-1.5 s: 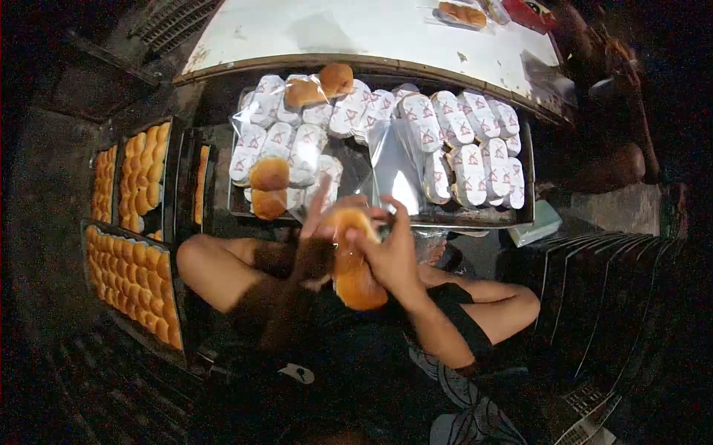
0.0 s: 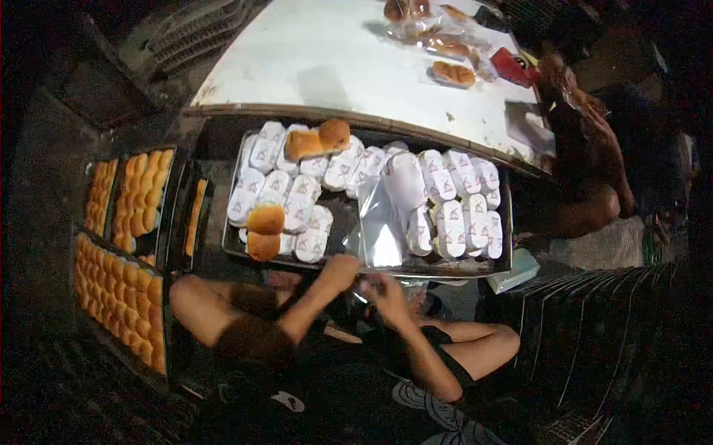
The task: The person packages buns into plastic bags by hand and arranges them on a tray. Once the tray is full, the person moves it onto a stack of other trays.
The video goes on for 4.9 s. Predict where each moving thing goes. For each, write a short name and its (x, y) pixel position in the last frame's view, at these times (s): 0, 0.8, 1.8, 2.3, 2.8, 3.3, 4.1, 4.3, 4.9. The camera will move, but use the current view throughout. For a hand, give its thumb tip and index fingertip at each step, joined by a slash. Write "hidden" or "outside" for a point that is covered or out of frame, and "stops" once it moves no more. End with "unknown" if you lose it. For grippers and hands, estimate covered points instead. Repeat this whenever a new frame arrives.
double bun in paper liner: (313, 234) (313, 234) (346, 290) (370, 257) (365, 247) (392, 213) hidden hidden hidden
clear plastic bag: (360, 284) (290, 266) (257, 268) (357, 228) (361, 222) (390, 211) hidden hidden hidden
clear plastic bag: hidden hidden hidden hidden hidden hidden (376, 258) (372, 251) (250, 252)
left hand: (361, 273)/(360, 272) (286, 251)/(289, 243) (231, 261)/(242, 235) (359, 246)/(327, 219) (343, 242)/(354, 233) (392, 269)/(384, 251) (370, 278)/(375, 276) (384, 281)/(386, 273) (229, 239)/(237, 229)
right hand: (361, 281)/(369, 268) (323, 266)/(313, 255) (359, 264)/(343, 256) (389, 267)/(399, 224) (383, 251)/(396, 227) (407, 193)/(409, 193) (379, 283)/(385, 288) (385, 260)/(373, 259) (302, 243)/(314, 228)

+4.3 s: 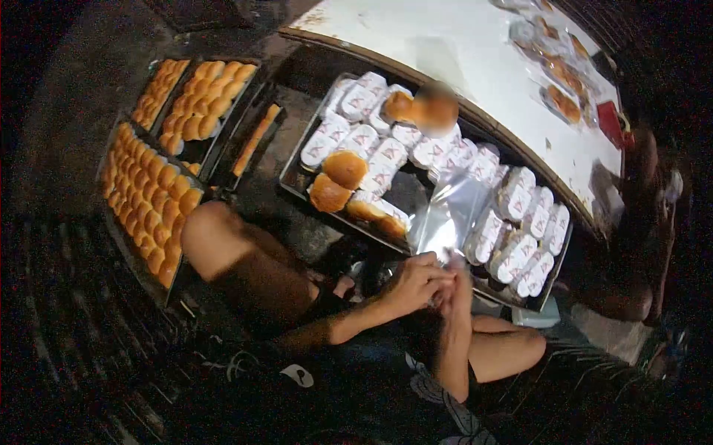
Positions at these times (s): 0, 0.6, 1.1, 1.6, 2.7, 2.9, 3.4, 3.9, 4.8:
double bun in paper liner: (378, 216) (368, 212) (396, 255) (418, 259) (390, 250) (399, 227) (435, 205) hidden hidden
clear plastic bag: (442, 247) (318, 200) (381, 197) (401, 203) (392, 218) (402, 216) (433, 204) hidden hidden
left hand: (443, 282)/(448, 275) (302, 179)/(311, 170) (377, 203)/(366, 170) (408, 227)/(405, 185) (374, 220)/(391, 213) (392, 229)/(408, 222) (431, 261)/(429, 256) (450, 218)/(433, 204) (428, 218)/(416, 193)
right hand: (451, 261)/(438, 254) (371, 209)/(386, 197) (412, 227)/(423, 229) (431, 235)/(425, 238) (394, 258)/(420, 234) (401, 247)/(439, 230) (467, 202)/(468, 199) (441, 246)/(459, 238) (440, 241)/(443, 238)

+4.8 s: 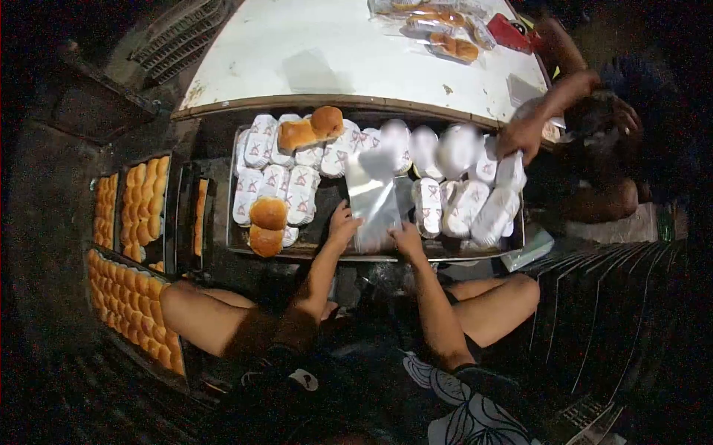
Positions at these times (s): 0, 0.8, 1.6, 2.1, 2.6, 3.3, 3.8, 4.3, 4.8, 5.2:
double bun in paper liner: hidden (428, 206) (428, 206) (428, 206) (428, 206) (406, 244) (351, 243) (355, 250) (336, 219) (422, 1)
clear plastic bag: hidden hidden hidden (379, 236) (352, 235) (293, 215) (320, 208) (334, 200) (332, 210) (422, 1)
left hand: (363, 218)/(345, 200) (363, 211)/(366, 205) (373, 228)/(350, 203) (372, 263)/(372, 259) (341, 218)/(352, 213) (271, 204)/(291, 189) (314, 208)/(296, 179) (353, 241)/(330, 202) (335, 236)/(352, 231) (367, 258)/(365, 250)
right hand: (388, 231)/(391, 227) (387, 206)/(393, 201) (385, 214)/(393, 201) (378, 265)/(386, 266) (377, 235)/(372, 220) (417, 246)/(406, 227) (357, 222)/(363, 198) (354, 226)/(383, 199) (349, 256)/(367, 224) (365, 147)/(384, 115)

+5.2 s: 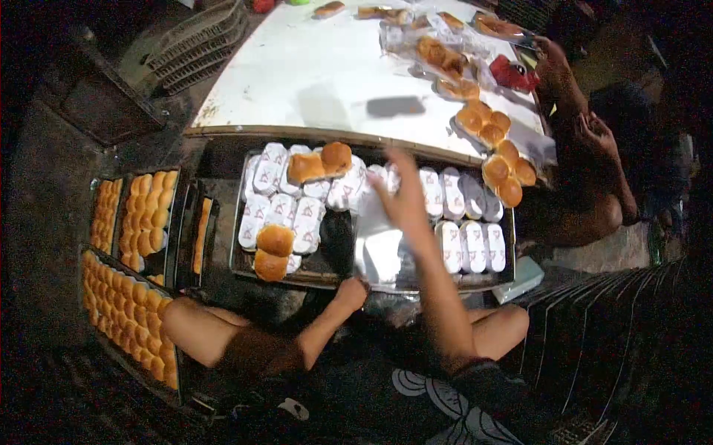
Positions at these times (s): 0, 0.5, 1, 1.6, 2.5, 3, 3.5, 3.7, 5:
double bun in paper liner: (273, 251) (273, 251) (273, 245) (314, 277) (326, 284) (335, 255) hidden hidden hidden
double bun in paper liner: hidden (306, 224) (306, 224) (306, 224) (306, 224) (306, 224) (306, 224) (306, 224) (336, 270)
clear plastic bag: hidden (361, 264) (223, 282) (279, 250) (314, 253) (331, 251) hidden hidden hidden
clear plastic bag: hidden hidden hidden hidden hidden hidden (362, 285) (370, 273) (262, 232)
left hand: (367, 288)/(364, 281) (370, 283)/(368, 276) (213, 271)/(224, 251) (267, 252)/(257, 227) (308, 278)/(328, 265) (350, 289)/(349, 280) (347, 291)/(348, 290) (360, 290)/(362, 288) (254, 218)/(262, 217)
right hand: (376, 188)/(395, 158) (378, 273)/(375, 264) (256, 259)/(248, 249) (306, 275)/(320, 247) (329, 287)/(355, 260) (358, 282)/(366, 263) (362, 308)/(364, 305) (373, 299)/(374, 297) (330, 269)/(324, 253)

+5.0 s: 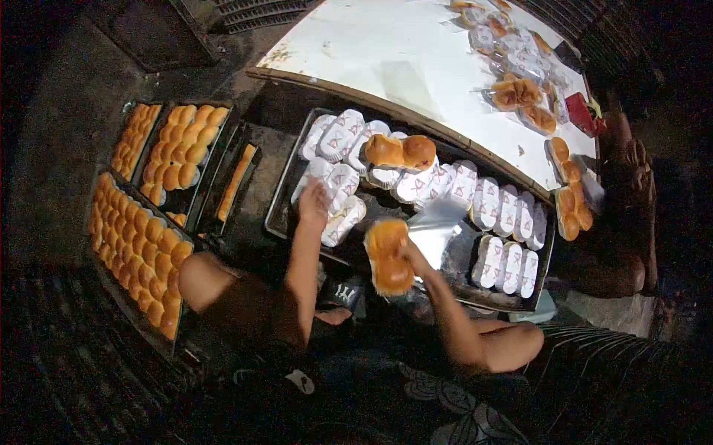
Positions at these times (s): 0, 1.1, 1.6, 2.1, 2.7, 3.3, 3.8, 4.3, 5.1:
double bun in paper liner: (389, 257) (378, 259) (434, 243) hidden hidden hidden hidden hidden hidden
double bun in paper liner: (343, 220) (343, 220) (343, 220) (343, 220) (343, 220) (389, 269) (391, 284) (397, 293) (557, 123)
clear plastic bag: (315, 197) (374, 238) (433, 243) hidden hidden hidden hidden hidden hidden
clear plastic bag: hidden hidden hidden (409, 283) (341, 255) (304, 232) (376, 232) (390, 235) (555, 121)
left hand: (311, 180)/(319, 181) (366, 252)/(372, 226) (412, 278)/(409, 261) (394, 284)/(397, 281) (321, 242)/(324, 227) (281, 225)/(293, 203) (378, 252)/(361, 214) (374, 282)/(399, 253) (393, 284)/(395, 274)
right hand: (384, 255)/(379, 236) (397, 278)/(426, 243) (451, 235)/(454, 226) (406, 302)/(407, 298) (362, 258)/(357, 243) (397, 253)/(387, 248) (389, 269)/(405, 259) (395, 272)/(414, 258) (477, 177)/(501, 157)

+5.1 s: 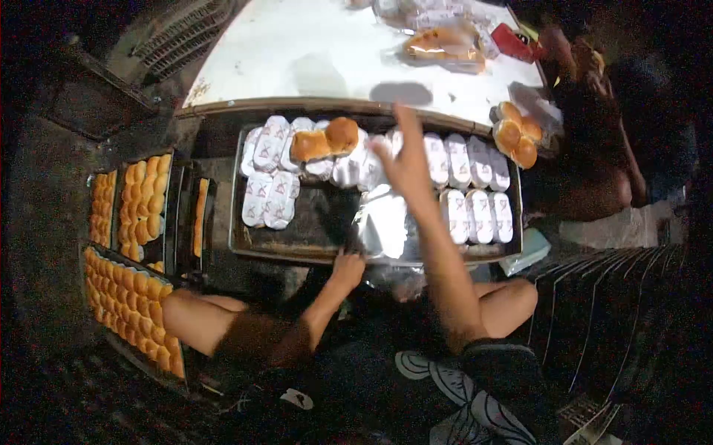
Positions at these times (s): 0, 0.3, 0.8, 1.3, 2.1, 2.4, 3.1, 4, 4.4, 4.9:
double bun in paper liner: (324, 140) (324, 140) (324, 140) (310, 170) (288, 222) (299, 212) hidden hidden hidden hidden
cluster of buns in paper liners: hidden hidden hidden hidden (334, 152) (334, 152) (334, 152) (335, 146) (275, 183) (314, 153)
clear plastic bag: hidden (372, 258) (334, 222) (231, 241) (282, 220) (296, 210) hidden hidden hidden hidden
clear plastic bag: hidden hidden hidden hidden hidden hidden (360, 258) (259, 243) (271, 228) (240, 231)
left hand: (362, 268)/(361, 258) (356, 267)/(359, 262) (326, 235)/(319, 222) (210, 237)/(217, 224) (301, 238)/(312, 219) (305, 238)/(323, 229) (346, 255)/(348, 255) (242, 232)/(244, 221) (266, 229)/(272, 207) (215, 225)/(222, 202)
right hand: (379, 135)/(399, 107) (366, 286)/(375, 277) (361, 227)/(341, 216) (306, 180)/(306, 159) (321, 263)/(309, 231) (330, 259)/(319, 232) (359, 277)/(363, 271) (340, 167)/(335, 139) (315, 197)/(321, 190) (336, 155)/(347, 138)

